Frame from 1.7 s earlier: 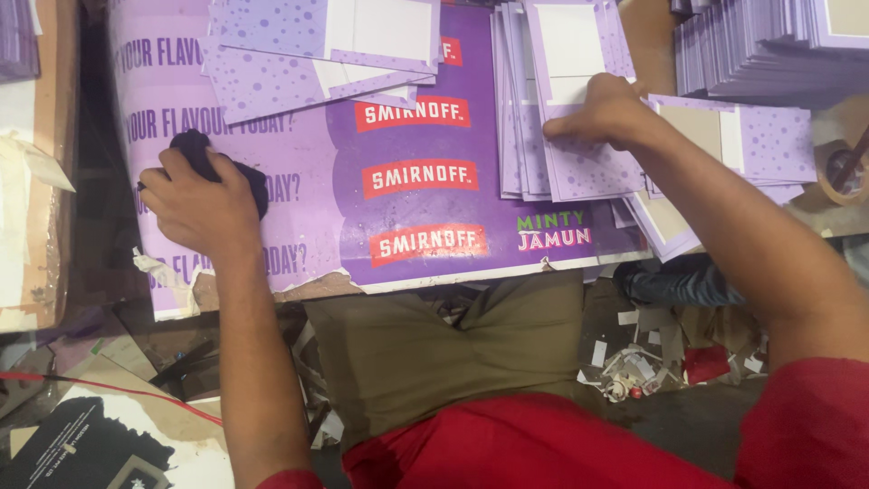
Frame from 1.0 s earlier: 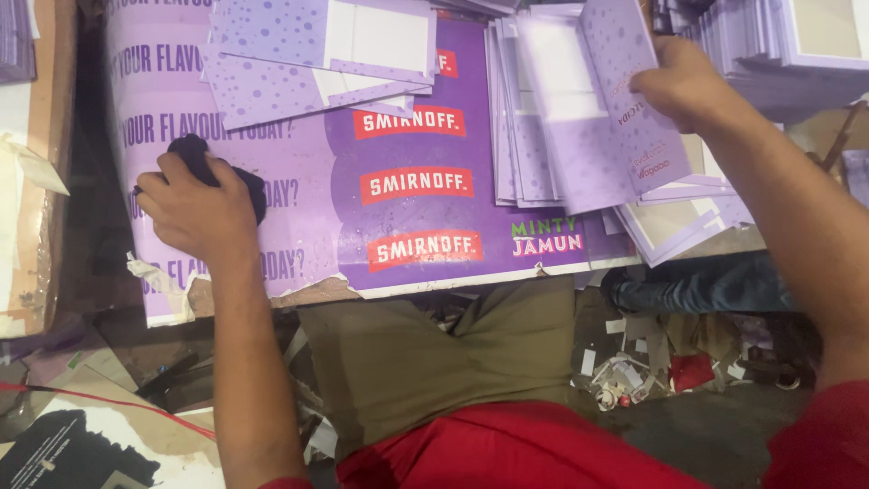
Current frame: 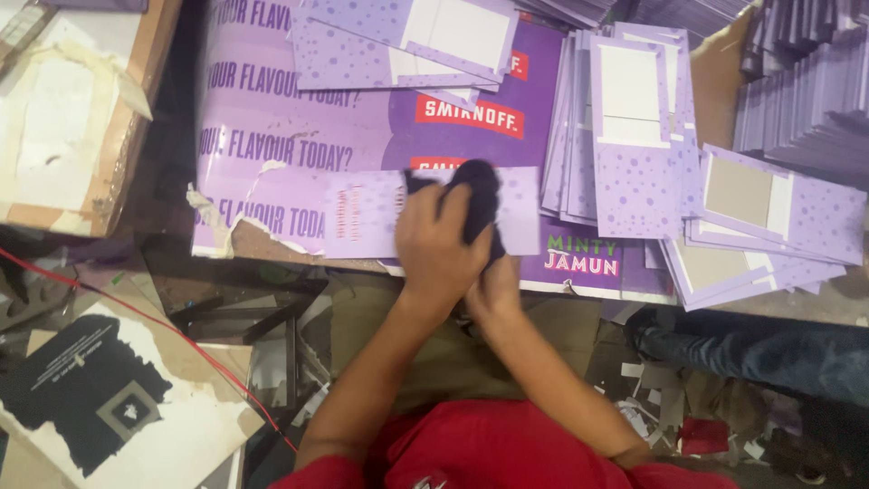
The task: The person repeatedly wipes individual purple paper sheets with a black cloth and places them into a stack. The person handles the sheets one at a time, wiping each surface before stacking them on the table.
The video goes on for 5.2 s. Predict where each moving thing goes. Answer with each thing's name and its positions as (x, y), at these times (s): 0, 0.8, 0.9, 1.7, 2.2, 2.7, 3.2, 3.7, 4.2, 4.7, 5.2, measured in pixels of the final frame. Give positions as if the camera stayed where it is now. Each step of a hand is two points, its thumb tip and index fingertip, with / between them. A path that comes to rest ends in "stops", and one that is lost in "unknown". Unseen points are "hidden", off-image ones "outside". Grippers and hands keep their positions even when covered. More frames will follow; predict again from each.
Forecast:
black cloth: (464, 201) (321, 190) (255, 182) (251, 183) (248, 183) (265, 175) (299, 211) (370, 197) (295, 247) (343, 209) (375, 216)
purple dotted paper sheet: (432, 213) (422, 225) (435, 189) (396, 231) (398, 62) stops
purple dotted paper sheet: (633, 136) (633, 136) (633, 136) (633, 136) (633, 136) (650, 126) (562, 139) (383, 258) (436, 253) (401, 260) (414, 239)
left hand: (484, 226)/(464, 193) (328, 189)/(311, 168) (267, 182)/(237, 168) (264, 179)/(239, 162) (252, 182)/(227, 166) (267, 176)/(240, 164) (293, 192)/(276, 190) (385, 215)/(378, 196) (265, 234)/(235, 228) (381, 207)/(346, 185) (403, 255)/(400, 222)
right hand: (493, 231)/(487, 212) (495, 233)/(489, 225) (507, 227)/(502, 214) (489, 240)/(466, 226) (499, 140)/(521, 68) (598, 197)/(656, 141) (565, 251)/(561, 220) (483, 253)/(475, 247) (519, 173)/(477, 173) (419, 232)/(396, 194) (418, 211)/(414, 193)

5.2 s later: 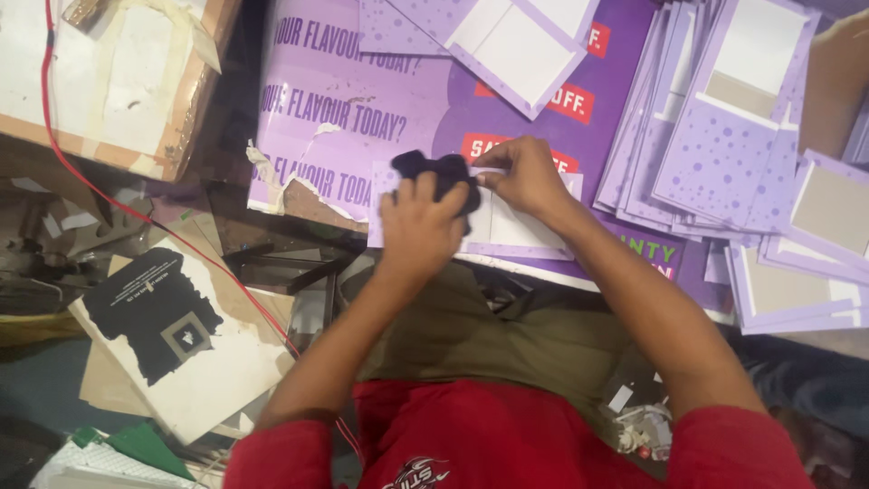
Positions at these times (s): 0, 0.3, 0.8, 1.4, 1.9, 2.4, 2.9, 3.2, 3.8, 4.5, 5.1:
black cloth: (437, 182) (311, 174) (324, 133) (323, 131) (335, 128) (335, 128) (339, 135) (322, 135) (414, 147) (417, 143) (299, 128)
purple dotted paper sheet: (475, 211) (472, 209) (466, 196) (481, 5) stops
purple dotted paper sheet: (733, 115) (733, 115) (733, 115) (733, 115) (752, 130) (760, 120) (791, 50) (504, 207) (503, 92) (521, 132) (491, 155)
left hand: (459, 226)/(461, 192) (344, 192)/(326, 168) (362, 149)/(346, 131) (359, 147)/(335, 123) (366, 145)/(345, 121) (365, 145)/(341, 124) (367, 149)/(343, 127) (356, 149)/(330, 128) (441, 164)/(425, 136) (442, 167)/(432, 129) (316, 134)/(294, 120)
right hand: (481, 182)/(479, 164) (479, 177)/(477, 162) (479, 159)/(481, 148) (646, 85)/(724, 17) (694, 149)/(744, 131) (794, 119)/(820, 84) (849, 72)/(868, 46) (532, 193)/(543, 189) (572, 120)/(542, 121) (588, 148)/(599, 135) (548, 188)/(549, 175)

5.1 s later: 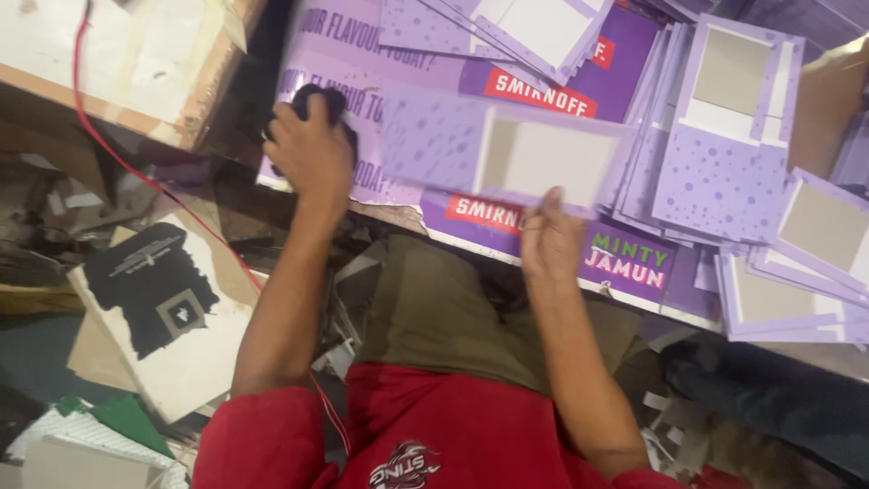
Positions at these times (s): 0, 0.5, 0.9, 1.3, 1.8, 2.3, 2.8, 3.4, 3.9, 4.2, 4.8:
black cloth: (320, 115) (494, 167) (407, 68) (392, 82) (317, 86) (335, 79) (344, 81) (346, 89) (478, 141) (412, 95) (367, 60)
purple dotted paper sheet: (502, 149) (464, 179) (464, 173) (465, 179) outside (524, 2) stops
purple dotted paper sheet: (714, 129) (714, 129) (714, 129) (714, 129) (714, 129) (710, 119) (707, 131) (600, 134) (510, 187) (504, 185) (455, 215)
left hand: (336, 122)/(316, 108) (502, 194)/(498, 164) (428, 83)/(414, 56) (410, 123)/(405, 101) (344, 93)/(323, 77) (355, 93)/(333, 76) (363, 96)/(340, 82) (363, 95)/(342, 80) (492, 175)/(487, 148) (453, 128)/(447, 100) (383, 96)/(362, 77)
right hand: (552, 190)/(553, 178) (510, 224)/(519, 226) (514, 228)/(524, 230) (518, 231)/(530, 237) (575, 67)/(607, 59) (674, 168)/(755, 128) (710, 162)/(740, 156) (666, 158)/(673, 144) (571, 233)/(564, 226) (566, 237)/(561, 230) (546, 240)/(534, 228)

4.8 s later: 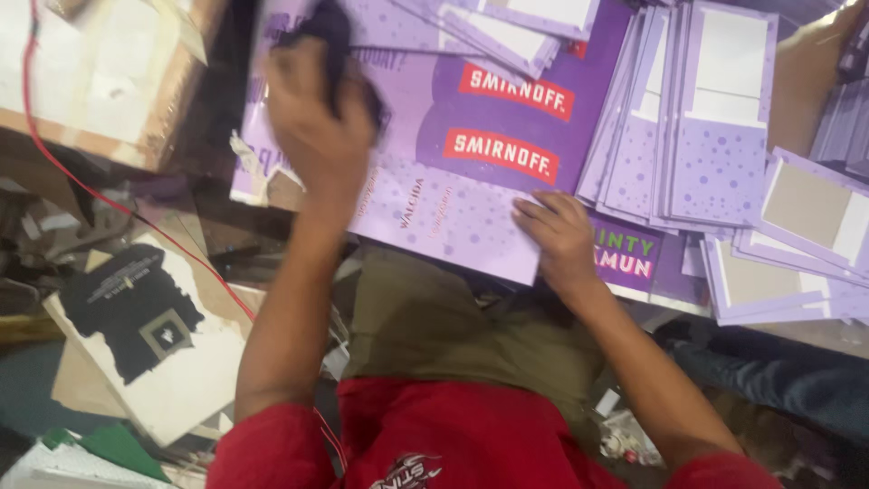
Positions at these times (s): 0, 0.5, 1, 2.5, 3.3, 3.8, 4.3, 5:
black cloth: (333, 57) (303, 112) (273, 107) (297, 97) (302, 96) (287, 97) (473, 113) (474, 114)
purple dotted paper sheet: (437, 215) (426, 210) (441, 198) outside stops
purple dotted paper sheet: (724, 117) (724, 117) (724, 117) (725, 109) (761, 92) (586, 115) (505, 146) (489, 145)
left hand: (352, 94)/(329, 75) (332, 138)/(319, 119) (309, 133)/(295, 112) (318, 118)/(298, 108) (322, 123)/(301, 111) (313, 123)/(291, 108) (484, 145)/(479, 109) (460, 127)/(468, 100)
right hand: (531, 232)/(519, 221) (521, 225)/(509, 211) (545, 233)/(525, 214) (679, 89)/(733, 84) (782, 44)/(785, 46) (664, 175)/(671, 157) (647, 158)/(570, 141) (547, 197)/(544, 180)

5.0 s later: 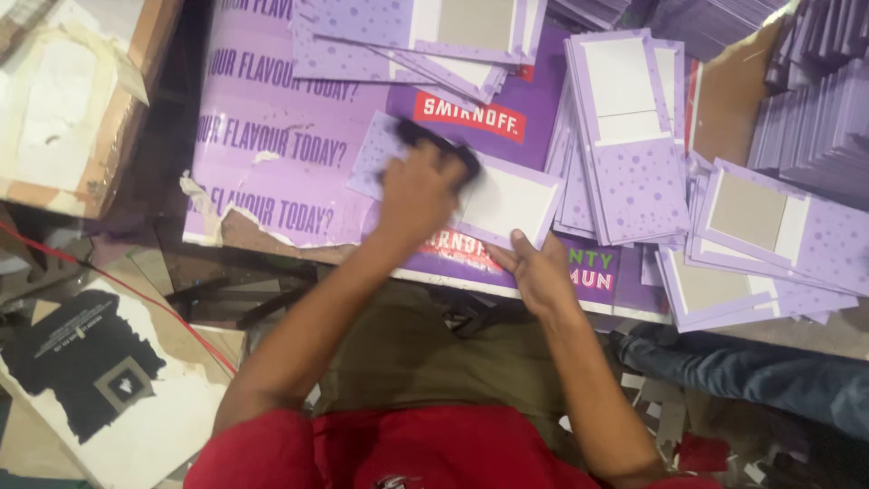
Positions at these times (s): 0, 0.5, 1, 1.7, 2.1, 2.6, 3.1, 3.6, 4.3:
black cloth: (440, 153) (327, 115) (274, 107) (275, 109) (275, 112) (279, 112) (280, 112) (281, 117) (283, 127)
purple dotted paper sheet: (456, 183) (406, 234) (431, 202) (429, 18) stops
purple dotted paper sheet: (627, 139) (627, 139) (627, 139) (623, 129) (621, 137) (635, 134) (647, 89) (659, 127) (651, 135)
left hand: (427, 167)/(433, 141) (362, 164)/(358, 144) (305, 134)/(288, 106) (309, 134)/(290, 115) (310, 138)/(291, 118) (315, 137)/(294, 120) (316, 137)/(295, 119) (314, 140)/(293, 122) (302, 140)/(281, 118)
right hand: (516, 229)/(511, 211) (501, 254)/(477, 235) (519, 239)/(511, 216) (583, 80)/(647, 20) (584, 88)/(650, 32) (600, 78)/(654, 14) (763, 48)/(752, 57) (780, 153)/(733, 139) (774, 202)/(770, 155)

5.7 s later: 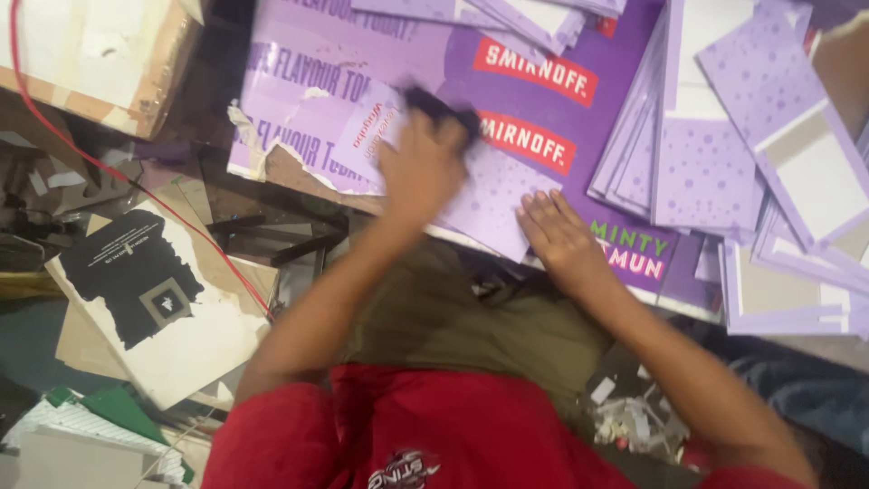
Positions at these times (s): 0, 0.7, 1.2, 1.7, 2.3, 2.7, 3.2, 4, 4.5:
black cloth: (441, 120) (302, 69) (312, 66) (322, 60) (323, 57) (314, 57) (446, 133) (483, 154) (321, 56)
purple dotted paper sheet: (455, 177) (478, 144) outside stops
purple dotted paper sheet: (785, 125) (785, 125) (785, 125) (788, 111) (770, 124) (782, 130) (484, 197) (465, 163) (513, 132)
left hand: (451, 160)/(448, 126) (327, 88)/(309, 64) (337, 89)/(316, 64) (344, 86)/(325, 65) (343, 86)/(324, 64) (341, 89)/(321, 65) (466, 185)/(457, 141) (489, 194)/(500, 168) (350, 80)/(333, 42)
right hand: (537, 234)/(522, 208) (574, 204)/(571, 190) (689, 65)/outside (734, 106)/(800, 17) (782, 182)/(857, 191) (842, 213)/outside (580, 204)/(587, 187) (522, 247)/(508, 234) (592, 202)/(594, 184)

